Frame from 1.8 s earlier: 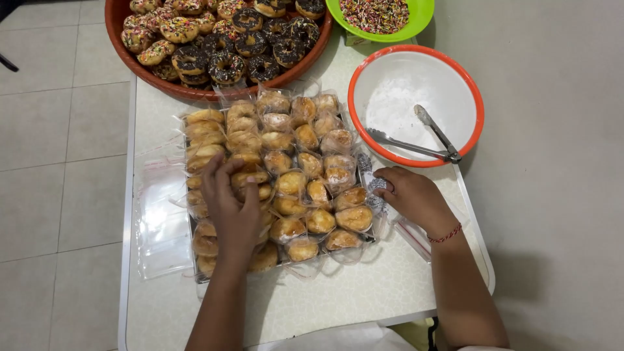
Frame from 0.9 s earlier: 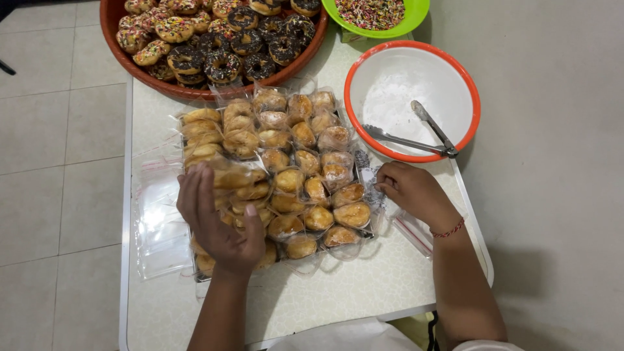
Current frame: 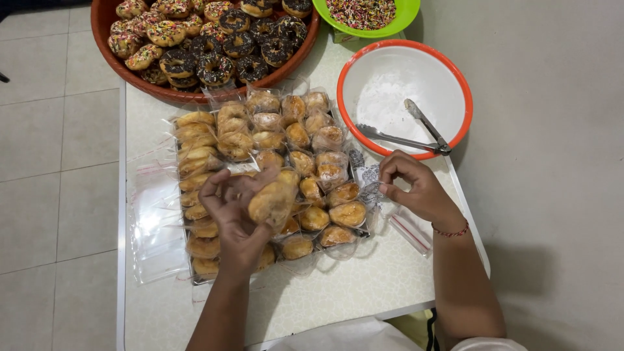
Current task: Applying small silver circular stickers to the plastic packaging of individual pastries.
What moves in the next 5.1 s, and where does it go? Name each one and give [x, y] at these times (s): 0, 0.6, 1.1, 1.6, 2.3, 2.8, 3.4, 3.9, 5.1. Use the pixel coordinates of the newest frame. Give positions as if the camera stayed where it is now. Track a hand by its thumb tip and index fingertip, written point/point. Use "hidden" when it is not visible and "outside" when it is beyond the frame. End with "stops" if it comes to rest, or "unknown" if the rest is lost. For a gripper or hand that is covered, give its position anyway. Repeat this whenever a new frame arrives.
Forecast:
bagged golden doughnut: [272, 203] [292, 193] [288, 191] [297, 196] [300, 198] [299, 196] [296, 196] [296, 194] [242, 128]
round silver sticker: hidden hidden [330, 168] [329, 154] [311, 188] [311, 182] [307, 194] [305, 195] [248, 139]
left hand: [276, 220]/[228, 176] [287, 206]/[243, 157] [289, 202]/[279, 174] [293, 203]/[272, 159] [293, 201]/[270, 159] [292, 199]/[266, 158] [293, 196]/[264, 156] [291, 197]/[262, 157] [319, 215]/[311, 218]
right hand: [379, 190]/[383, 186] [320, 207]/[318, 188] [335, 175]/[331, 158] [332, 152]/[332, 138] [324, 169]/[316, 168] [340, 137]/[322, 148] [333, 147]/[308, 159] [330, 154]/[306, 158] [265, 138]/[253, 112]

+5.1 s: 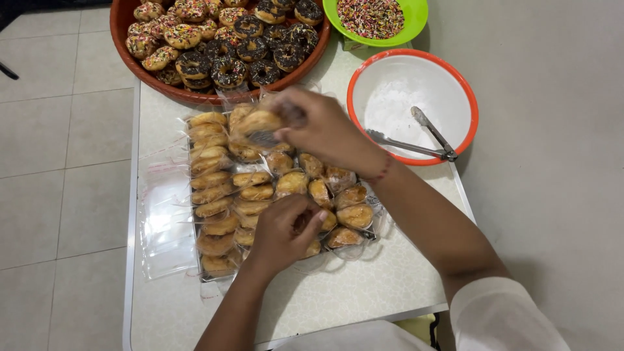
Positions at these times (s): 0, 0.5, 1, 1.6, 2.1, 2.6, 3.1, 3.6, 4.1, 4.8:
bagged golden doughnut: [259, 128] [236, 151] [239, 165] [245, 167] stops
bagged golden doughnut with a dark spot: [245, 150] hidden hidden [243, 145] [237, 120] [295, 189] [290, 186] [295, 182] [286, 176] [287, 175]
left hand: [328, 215]/[319, 218] [321, 209]/[318, 211] [319, 208]/[316, 209] [319, 206]/[319, 208] [307, 202]/[304, 209] [304, 203]/[295, 184] [300, 196]/[288, 186] [302, 198]/[286, 181] [292, 192]/[280, 175] [294, 190]/[285, 179]
right hand: [279, 139]/[268, 113] [259, 156]/[239, 141] [256, 160]/[247, 155] [247, 137]/[240, 126] [255, 106]/[255, 99] [317, 179]/[315, 173] [392, 201]/[384, 198] [378, 184]/[382, 178] [375, 189]/[379, 187] [379, 185]/[381, 184]

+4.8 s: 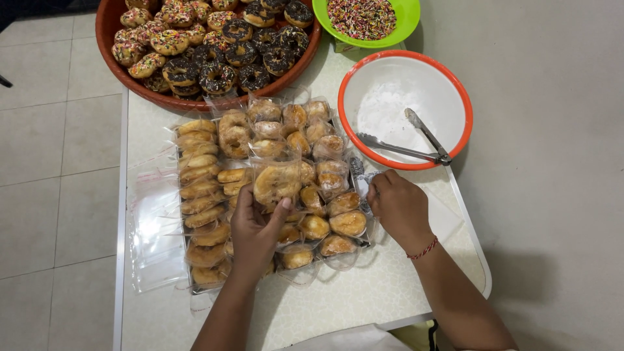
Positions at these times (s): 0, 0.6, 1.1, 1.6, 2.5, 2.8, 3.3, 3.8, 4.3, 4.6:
right hand: [374, 191]/[376, 189] [367, 195]/[372, 193] [367, 195]/[371, 195] [365, 198]/[372, 196] [365, 196]/[372, 196] [369, 198]/[373, 197] [368, 200]/[371, 196] [370, 195]/[367, 181] [371, 195]/[365, 180] [372, 196]/[370, 190]

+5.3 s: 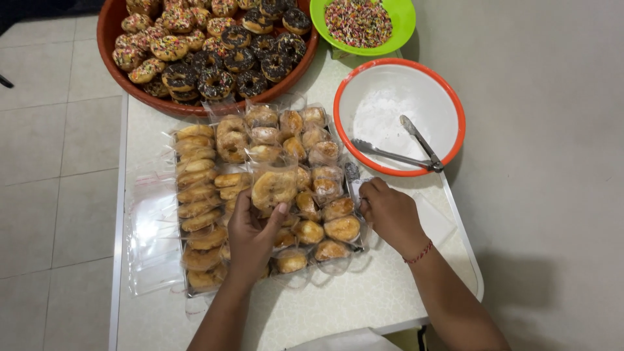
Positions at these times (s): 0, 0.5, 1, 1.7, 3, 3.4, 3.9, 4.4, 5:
bagged golden doughnut with a dark spot: [274, 191] [274, 191] [274, 192] [273, 192] [286, 201] [284, 195] [284, 195] [285, 196] [288, 199]
round silver sticker: hidden hidden hidden [378, 182] [303, 189] [295, 187] [295, 191] [296, 192] [300, 195]
left hand: [281, 203]/[271, 189] [280, 205]/[271, 191] [280, 206]/[271, 191] [281, 208]/[272, 191] [283, 214]/[280, 191] [283, 210]/[277, 191] [284, 212]/[275, 191] stops
right hand: [365, 205]/[365, 201] [370, 198]/[369, 192] [368, 194]/[365, 189] [381, 186]/[386, 168] [318, 156]/[306, 171] [329, 149]/[303, 165] [322, 158]/[301, 170] [317, 164]/[302, 175] [318, 170]/[310, 185]

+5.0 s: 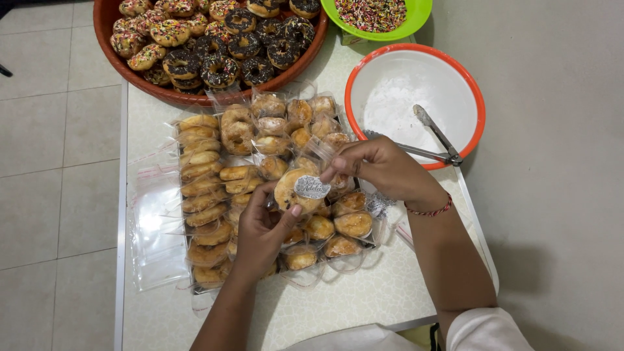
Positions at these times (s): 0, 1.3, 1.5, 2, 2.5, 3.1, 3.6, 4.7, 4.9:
bagged golden doughnut with a dark spot: [299, 192] [297, 191] [297, 191] [300, 192] [301, 192] [302, 192] [316, 164] [237, 149] [242, 154]
round silver sticker: [312, 187] [307, 189] [306, 190] [309, 191] [310, 193] [309, 192] [327, 167] hidden hidden
left hand: [298, 207]/[289, 183] [295, 206]/[286, 183] [295, 206]/[287, 184] [298, 208]/[290, 185] [298, 208]/[291, 185] [300, 207]/[293, 182] [297, 203]/[291, 186] [297, 202]/[300, 195] [297, 201]/[299, 194]
right hand: [332, 161]/[322, 177] [325, 169]/[318, 179] [326, 170]/[317, 178] [325, 168]/[312, 168] [323, 171]/[308, 174] [315, 199]/[306, 138] [335, 165]/[324, 138] [239, 156]/[241, 143] [246, 153]/[249, 124]

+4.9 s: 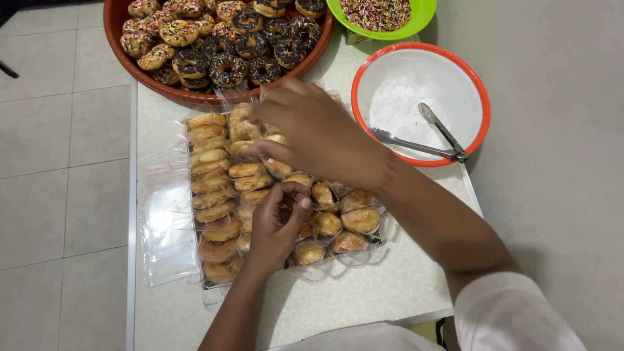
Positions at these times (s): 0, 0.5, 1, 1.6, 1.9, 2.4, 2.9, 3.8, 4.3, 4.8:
left hand: [303, 196]/[305, 190] [304, 198]/[306, 190] [304, 200]/[307, 193] [304, 201]/[307, 193] [303, 202]/[306, 194] [305, 201]/[308, 193] [305, 201]/[308, 193] [305, 202]/[308, 195] [305, 202]/[307, 195] [309, 209]/[310, 200]
right hand: [254, 149]/[256, 121] [381, 164]/[379, 162] [372, 169]/[372, 167] [373, 173]/[371, 169] [378, 169]/[375, 166] stops

